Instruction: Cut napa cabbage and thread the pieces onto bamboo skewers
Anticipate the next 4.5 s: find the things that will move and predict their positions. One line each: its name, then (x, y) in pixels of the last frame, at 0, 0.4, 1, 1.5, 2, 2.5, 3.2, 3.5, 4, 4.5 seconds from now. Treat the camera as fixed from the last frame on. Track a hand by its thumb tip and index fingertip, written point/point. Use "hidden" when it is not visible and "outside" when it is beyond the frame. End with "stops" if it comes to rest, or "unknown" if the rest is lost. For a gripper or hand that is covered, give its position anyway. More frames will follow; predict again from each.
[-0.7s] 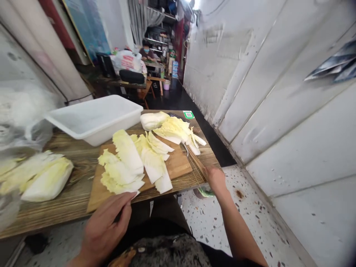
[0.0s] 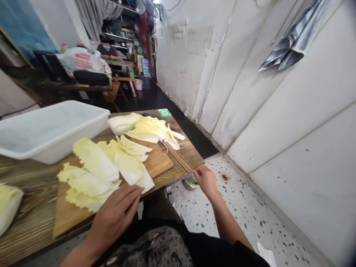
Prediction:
thin bamboo skewer: (179, 165) (174, 171) (174, 218) (155, 216) (151, 209) (163, 171) (120, 183) (112, 200) (99, 213) (118, 185)
pale napa cabbage leaf piece: (144, 179) (144, 179) (144, 179) (144, 179) (144, 179) (146, 174) (100, 168) (68, 176) (77, 185) (87, 203)
left hand: (137, 198)/(143, 191) (122, 220)/(128, 208) (110, 242)/(118, 219) (129, 220)/(133, 210) (146, 199)/(153, 190) (140, 181)/(151, 177) (81, 162)/(88, 151) (35, 172)/(32, 160) (49, 177)/(58, 165) (86, 190)/(96, 185)
right hand: (193, 171)/(194, 174) (182, 179)/(180, 179) (213, 245)/(208, 235) (191, 223)/(187, 222) (176, 227)/(177, 231) (163, 194)/(169, 197) (140, 192)/(128, 192) (133, 212)/(120, 208) (117, 209)/(113, 217) (140, 187)/(125, 182)

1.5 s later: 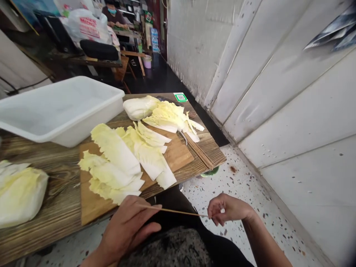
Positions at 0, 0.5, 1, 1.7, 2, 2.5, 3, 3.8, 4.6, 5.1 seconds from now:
thin bamboo skewer: (177, 211) (172, 204) (184, 165) (144, 179) (135, 192) (126, 210) (145, 183) (147, 189) (151, 191) (150, 248)
pale napa cabbage leaf piece: (165, 174) (165, 174) (169, 169) (122, 160) (90, 167) (101, 177) (114, 202) (115, 207) (119, 205) (115, 225)
left hand: (160, 226)/(162, 212) (171, 197)/(178, 188) (163, 177)/(175, 173) (103, 153)/(109, 141) (57, 163)/(51, 149) (72, 167)/(80, 155) (113, 190)/(122, 181) (114, 192)/(124, 185) (121, 195)/(133, 192) unknown
right hand: (215, 225)/(210, 222) (200, 226)/(201, 230) (187, 193)/(191, 194) (165, 190)/(153, 189) (157, 207)/(143, 202) (145, 208)/(140, 214) (169, 189)/(152, 181) (171, 189)/(157, 185) (173, 191)/(160, 187) (179, 245)/(156, 234)

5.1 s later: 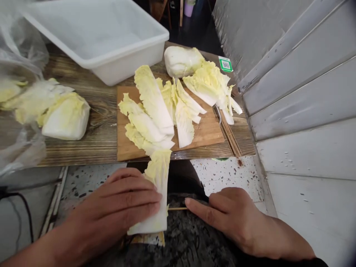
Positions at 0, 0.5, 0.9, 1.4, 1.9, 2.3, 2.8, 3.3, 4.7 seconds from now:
thin bamboo skewer: (180, 208) (180, 211) (178, 212) (194, 182) (183, 204) (180, 204) (181, 209) (178, 210) (185, 228)
pale napa cabbage leaf piece: (154, 178) (151, 200) (152, 198) (151, 194) (153, 193) (152, 195) (154, 204) (155, 206) hidden
right hand: (209, 218)/(186, 199) (213, 218)/(189, 201) (208, 222)/(186, 202) (225, 200)/(203, 182) (212, 211)/(190, 195) (209, 214)/(188, 197) (210, 217)/(187, 200) (205, 223)/(184, 202) (216, 235)/(191, 216)

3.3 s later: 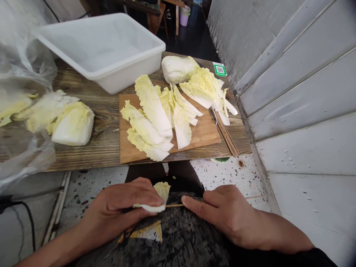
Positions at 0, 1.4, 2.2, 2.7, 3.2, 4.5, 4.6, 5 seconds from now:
thin bamboo skewer: (178, 205) (185, 221) (178, 220) (176, 215) (175, 207) (227, 163) (227, 163) (231, 161)
pale napa cabbage leaf piece: (156, 200) hidden hidden (155, 204) (157, 194) (216, 158) (217, 158) (221, 157)
pale napa cabbage leaf piece: (182, 128) (182, 128) (182, 128) (182, 128) (182, 128) (187, 133) (188, 132) (202, 126)
right hand: (203, 217)/(183, 198) (213, 226)/(190, 210) (204, 226)/(182, 211) (199, 222)/(180, 206) (200, 217)/(180, 200) (231, 168)/(224, 169) (231, 168)/(224, 169) (236, 171)/(226, 171)

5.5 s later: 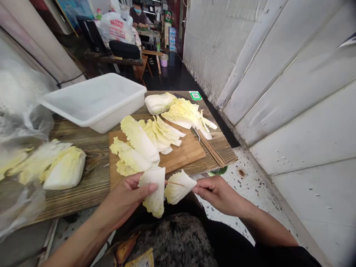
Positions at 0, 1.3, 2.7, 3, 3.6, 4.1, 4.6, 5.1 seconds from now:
thin bamboo skewer: (188, 186) (191, 189) (192, 227) (193, 228) (190, 224) hidden hidden hidden
pale napa cabbage leaf piece: (180, 187) (183, 189) (179, 215) (178, 216) (175, 214) (178, 207) (181, 209) (176, 215)
pale napa cabbage leaf piece: (154, 191) (158, 189) hidden hidden hidden (160, 211) (163, 214) (160, 221)
left hand: (159, 182)/(163, 176) (164, 185)/(168, 184) unknown
right hand: (192, 189)/(194, 200) (194, 192)/(203, 206) (209, 241)/(187, 217) (209, 239)/(186, 217) (202, 235)/(182, 217) (191, 211)/(194, 222) (192, 212)/(196, 226) (195, 221)/(179, 227)

